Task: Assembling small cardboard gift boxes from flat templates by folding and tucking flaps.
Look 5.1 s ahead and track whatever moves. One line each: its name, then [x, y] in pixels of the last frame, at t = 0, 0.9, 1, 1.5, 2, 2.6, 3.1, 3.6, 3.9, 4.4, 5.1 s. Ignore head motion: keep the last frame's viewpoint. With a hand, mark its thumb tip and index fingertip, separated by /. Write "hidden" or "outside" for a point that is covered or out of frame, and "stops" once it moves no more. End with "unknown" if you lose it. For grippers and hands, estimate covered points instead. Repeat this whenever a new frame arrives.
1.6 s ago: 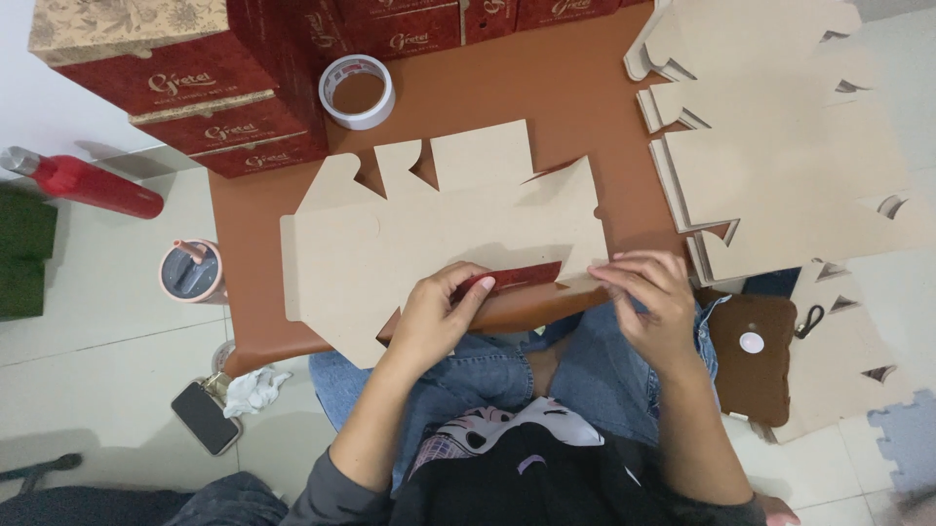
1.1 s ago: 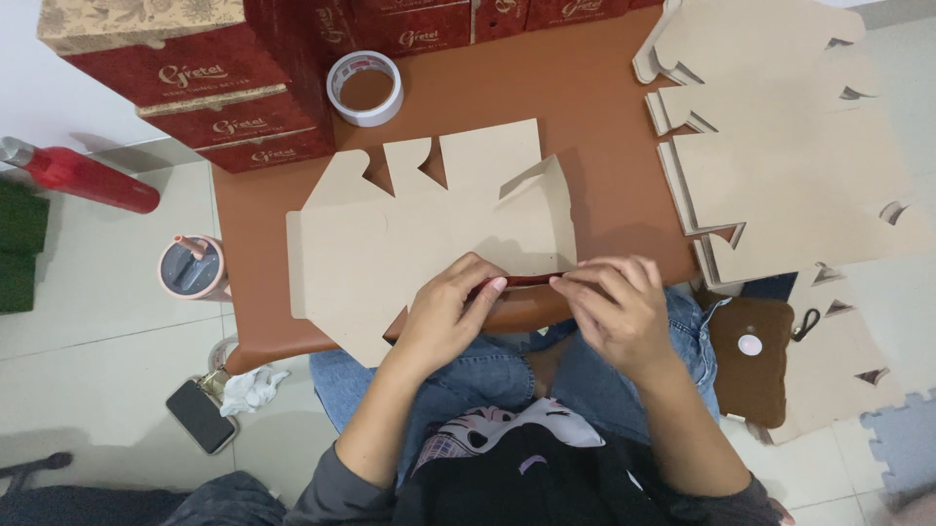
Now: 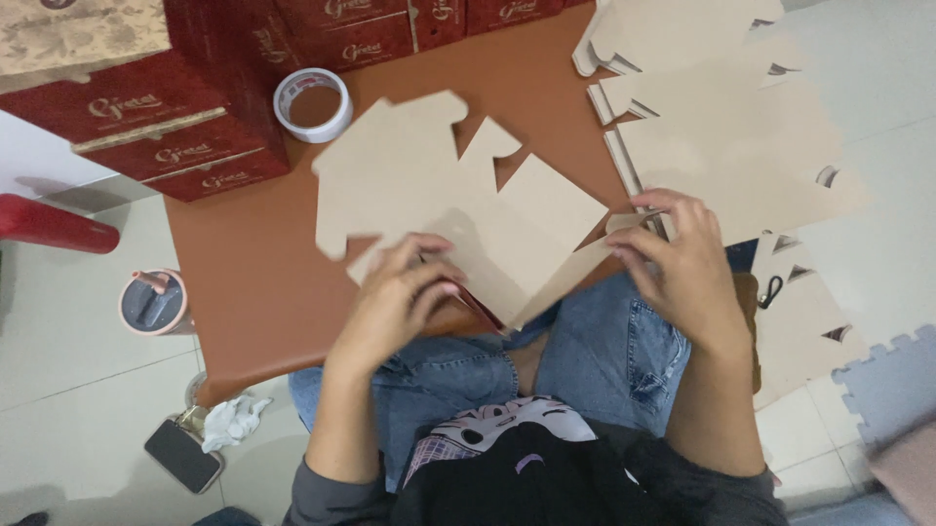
red and tan cardboard gift box: [475, 219] [431, 253] [429, 252] [418, 248] [458, 228] [472, 205] [472, 205] [475, 207] [466, 203] stops
left hand: [454, 290]/[459, 282] [442, 374]/[453, 365] [464, 383]/[451, 373] [450, 360]/[441, 362] [441, 354]/[440, 352] [416, 307]/[420, 294] [416, 316]/[416, 306] [427, 306]/[427, 288] [426, 292]/[429, 271] [406, 307]/[404, 306] [427, 293]/[438, 283]
right hand: [615, 253]/[613, 245] [518, 318]/[498, 311] [512, 310]/[497, 309] [496, 311]/[489, 302] [493, 322]/[482, 311] [462, 288]/[464, 289] [456, 286]/[454, 291] [454, 286]/[441, 291] [489, 272]/[464, 260] [473, 273]/[466, 271] [469, 281]/[459, 276]

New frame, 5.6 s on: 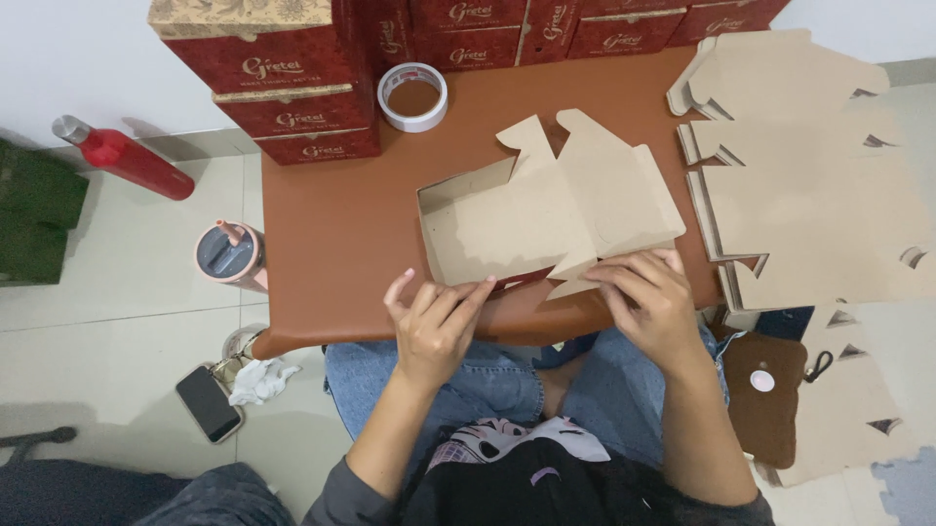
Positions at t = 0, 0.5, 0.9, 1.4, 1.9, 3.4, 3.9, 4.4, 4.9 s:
red and tan cardboard gift box: [537, 215] [506, 210] [508, 217] [539, 224] [537, 224] [535, 225] [536, 220] [547, 211] [552, 202]
left hand: [475, 291]/[490, 284] [480, 298]/[497, 288] [547, 326]/[547, 291] [464, 297]/[488, 288] [468, 270]/[463, 280] [487, 268]/[498, 272] [502, 279]/[513, 271] [416, 209]/[426, 225] [439, 213]/[440, 204]
right hand: [600, 276]/[586, 278] [541, 264]/[538, 274] [557, 267]/[554, 269] [539, 325]/[537, 298] [566, 298]/[546, 276] [532, 304]/[523, 289] [528, 301]/[520, 285] [572, 80]/[575, 86] [647, 162]/[646, 141]

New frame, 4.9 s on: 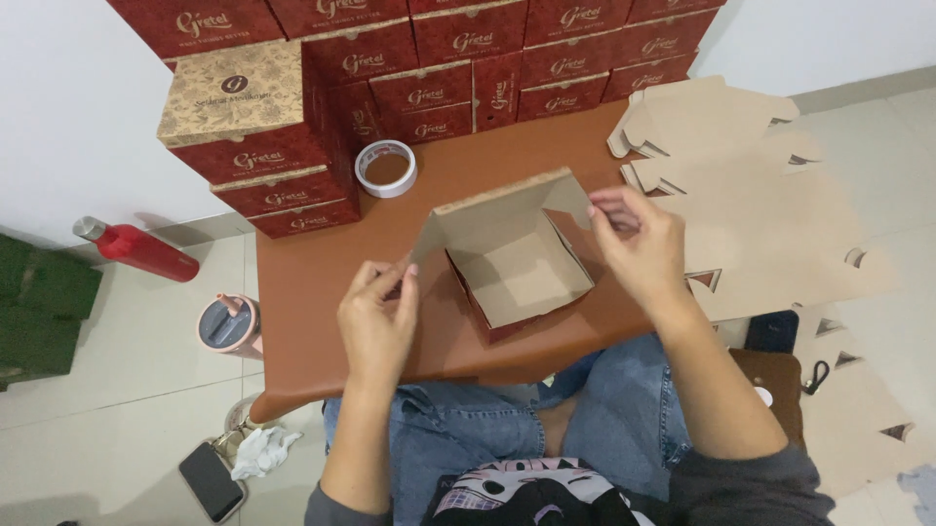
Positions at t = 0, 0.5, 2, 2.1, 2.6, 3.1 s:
red and tan cardboard gift box: [515, 256] [523, 279] [497, 281] [497, 279] [486, 268] [473, 253]
left hand: [414, 274]/[414, 266] [463, 321]/[434, 269] [458, 332]/[444, 260] [458, 330]/[445, 259] [450, 324]/[433, 299] [503, 308]/[494, 309]
right hand: [595, 213]/[590, 196] [589, 276]/[586, 230] [559, 285]/[550, 237] [561, 288]/[552, 241] [543, 295]/[547, 253] [527, 287]/[542, 242]

